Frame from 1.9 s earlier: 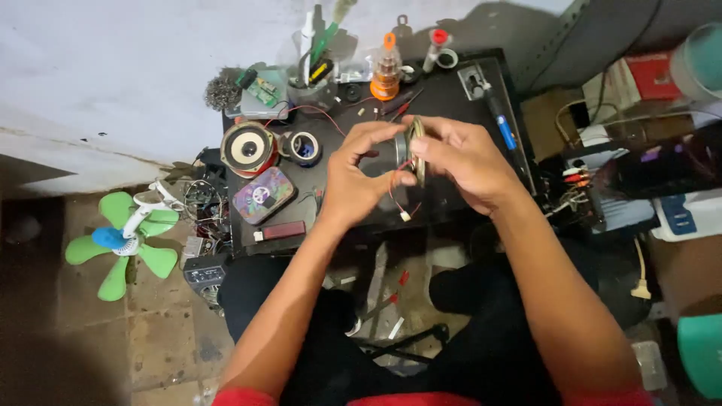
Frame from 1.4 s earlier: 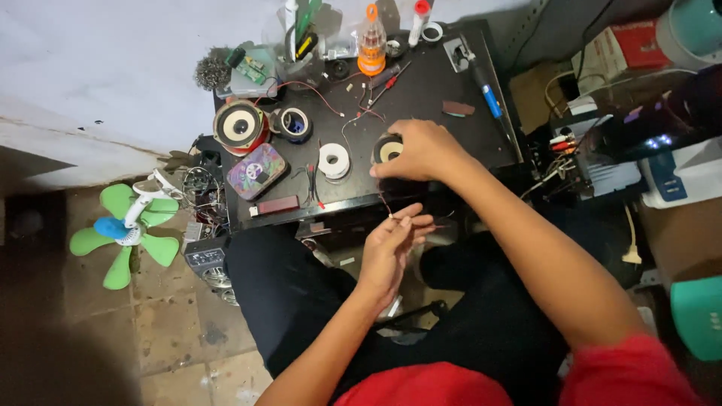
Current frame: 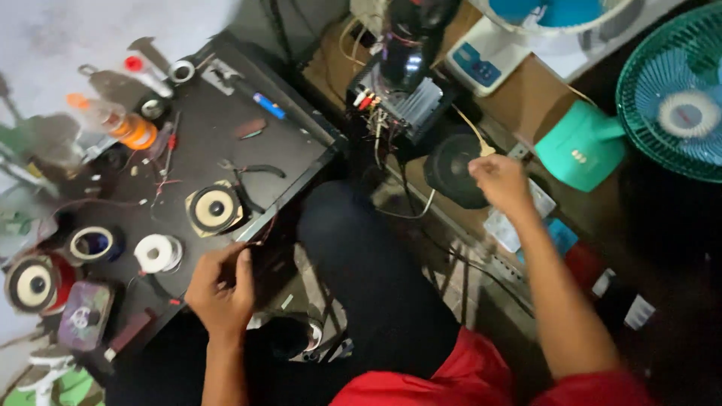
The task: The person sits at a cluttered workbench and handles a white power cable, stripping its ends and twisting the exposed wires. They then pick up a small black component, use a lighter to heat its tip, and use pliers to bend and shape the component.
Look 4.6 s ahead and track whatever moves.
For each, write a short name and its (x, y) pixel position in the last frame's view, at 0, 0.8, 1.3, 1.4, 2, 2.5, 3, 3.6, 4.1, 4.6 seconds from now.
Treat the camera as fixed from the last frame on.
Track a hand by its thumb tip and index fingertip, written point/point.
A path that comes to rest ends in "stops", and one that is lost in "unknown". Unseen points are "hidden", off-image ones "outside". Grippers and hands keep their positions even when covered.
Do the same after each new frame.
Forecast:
white two-core cable: (422, 210) (430, 201) (414, 204) (413, 205) (428, 188) (392, 205) (420, 177) (385, 175) (425, 198) (441, 230)
large black speaker: (457, 169) (457, 169) (457, 169) (457, 169) (460, 167) (458, 170) (472, 171) (474, 169) (469, 175) (445, 183)
left hand: (241, 252)/(244, 247) (272, 246)/(274, 241) (268, 249)/(272, 244) (269, 250)/(272, 244) (334, 212)/(334, 204) (414, 205)/(413, 208) (421, 192)/(415, 187) (434, 175)/(432, 174) (396, 221)/(393, 230) (400, 246)/(397, 246)
right hand: (475, 169)/(470, 170) (421, 200)/(425, 200) (420, 195)/(417, 193) (418, 196)/(418, 190) (502, 185)/(496, 189) (491, 178)/(488, 179) (501, 184)/(503, 195) (499, 182)/(504, 188) (500, 187)/(503, 188) (508, 146)/(477, 140)

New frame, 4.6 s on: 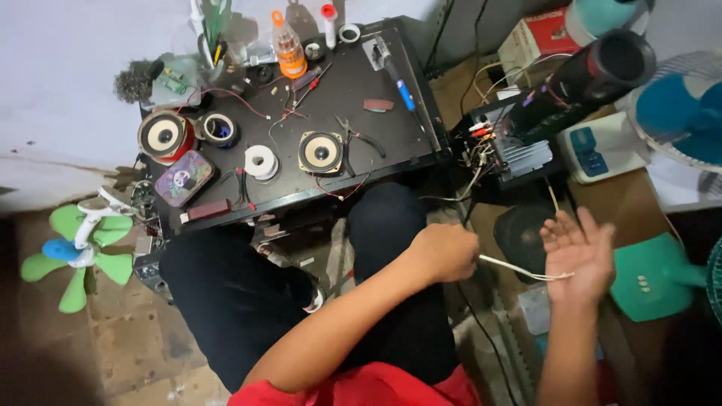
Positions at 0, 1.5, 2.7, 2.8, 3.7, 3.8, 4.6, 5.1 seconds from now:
white two-core cable: (510, 266) (441, 192) (387, 181) (386, 182) (377, 176) (375, 175) (369, 182) (370, 186)
left hand: (464, 261)/(459, 260) (375, 188)/(362, 171) (361, 177)/(360, 166) (359, 174)/(358, 164) (361, 178)/(363, 176) (361, 181)/(362, 180) (360, 185)/(365, 181) (364, 194)/(365, 190)
right hand: (612, 229)/(580, 210) (442, 153)/(430, 146) (377, 171)/(377, 172) (377, 172)/(377, 172) (372, 165)/(369, 159) (368, 166)/(366, 161) (353, 170)/(354, 165) (361, 170)/(360, 167)

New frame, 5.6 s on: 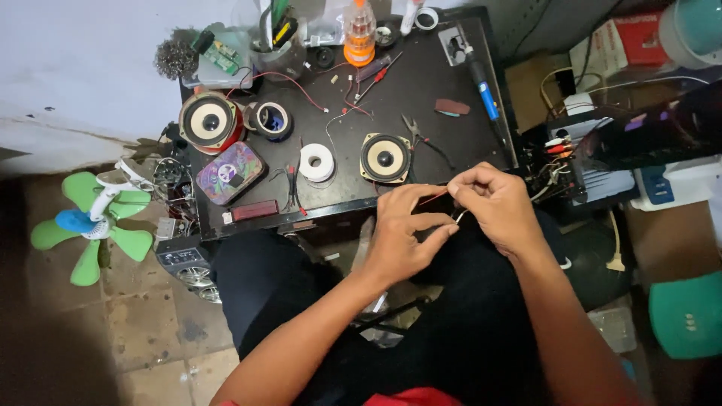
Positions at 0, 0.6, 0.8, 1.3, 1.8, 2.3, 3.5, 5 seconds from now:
left hand: (456, 227)/(452, 224) (451, 219)/(450, 218) (452, 220)/(449, 219) (447, 219)/(445, 219) (444, 209)/(442, 207) stops

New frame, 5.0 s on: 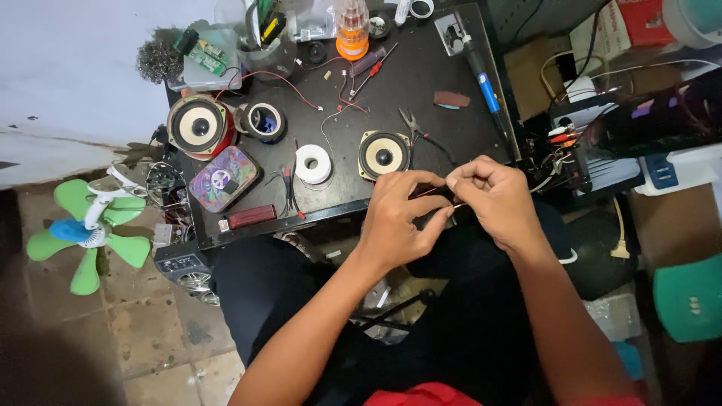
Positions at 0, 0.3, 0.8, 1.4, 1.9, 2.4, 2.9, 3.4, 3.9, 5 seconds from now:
white two-core cable: (461, 205) (461, 206) (460, 205) (460, 206) (495, 229) (489, 225) (489, 225) (483, 233) (511, 218) (589, 250)
left hand: (447, 206)/(445, 207) (448, 204)/(448, 204) (447, 202)/(445, 202) (447, 207)/(448, 210) (421, 203)/(426, 213) (424, 207)/(429, 215) (428, 210)/(431, 216) (430, 208)/(432, 206) (445, 209)/(444, 210) (434, 206)/(432, 188)
right hand: (451, 185)/(445, 180) (453, 182)/(446, 178) (453, 186)/(446, 180) (452, 187)/(442, 180) (415, 184)/(414, 186) (411, 181)/(412, 187) (411, 183)/(412, 185) (429, 165)/(422, 157) (535, 238)/(533, 231) (623, 231)/(621, 227)

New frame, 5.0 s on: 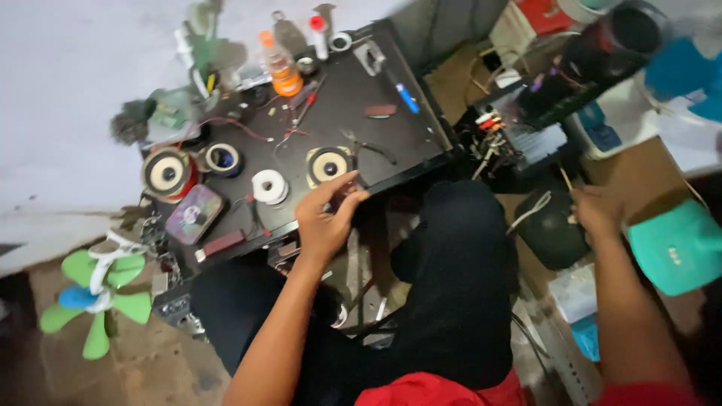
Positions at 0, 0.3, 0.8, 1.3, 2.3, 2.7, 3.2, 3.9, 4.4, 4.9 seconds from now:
small square-framed speaker with cream cone: (331, 168) (331, 168) (331, 168) (331, 168) (329, 166) (335, 159) (311, 155) (138, 234) (128, 225) (146, 230)
left hand: (362, 190)/(355, 175) (352, 192)/(346, 173) (341, 193)/(331, 172) (292, 181)/(297, 180) (351, 217)/(354, 212) (319, 226)/(321, 208) (192, 184)/(199, 188) (164, 253)/(110, 225) (101, 276)/(108, 253) (135, 261)/(136, 252)
right hand: (575, 191)/(573, 189) (553, 170)/(557, 163) (350, 222)/(351, 197) (365, 197)/(365, 198) (328, 193)/(320, 138) (339, 192)/(317, 139) (298, 189)/(298, 135) (111, 277)/(135, 227) (102, 247)/(145, 205) (131, 243)/(149, 196)

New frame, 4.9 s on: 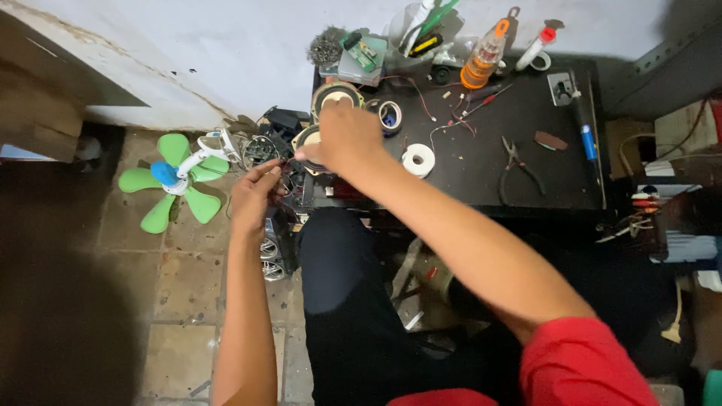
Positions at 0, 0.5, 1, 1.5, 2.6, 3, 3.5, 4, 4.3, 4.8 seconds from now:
small square-framed speaker with cream cone: (315, 148) (333, 143) stops
short thin black wire: (393, 180) (393, 180) (393, 180) (393, 182) (517, 148) (511, 146) (502, 147) (493, 144) (502, 144) (501, 118)
left hand: (277, 170)/(276, 161) (259, 155)/(247, 143) (312, 89)/(312, 71) (308, 87)/(316, 76) (522, 163)/(518, 155) (512, 150)/(508, 141) (496, 139)/(491, 131) (497, 136)/(497, 135) (509, 143)/(506, 140) (486, 134)/(488, 129)
right hand: (300, 153)/(332, 119) (443, 190)/(443, 184) (405, 206)/(407, 203) (392, 176)/(388, 172) (549, 124)/(567, 88) (568, 122)/(583, 91) (528, 141)/(531, 118) (518, 157)/(516, 135) (513, 151)/(516, 131) (531, 131)/(506, 139)

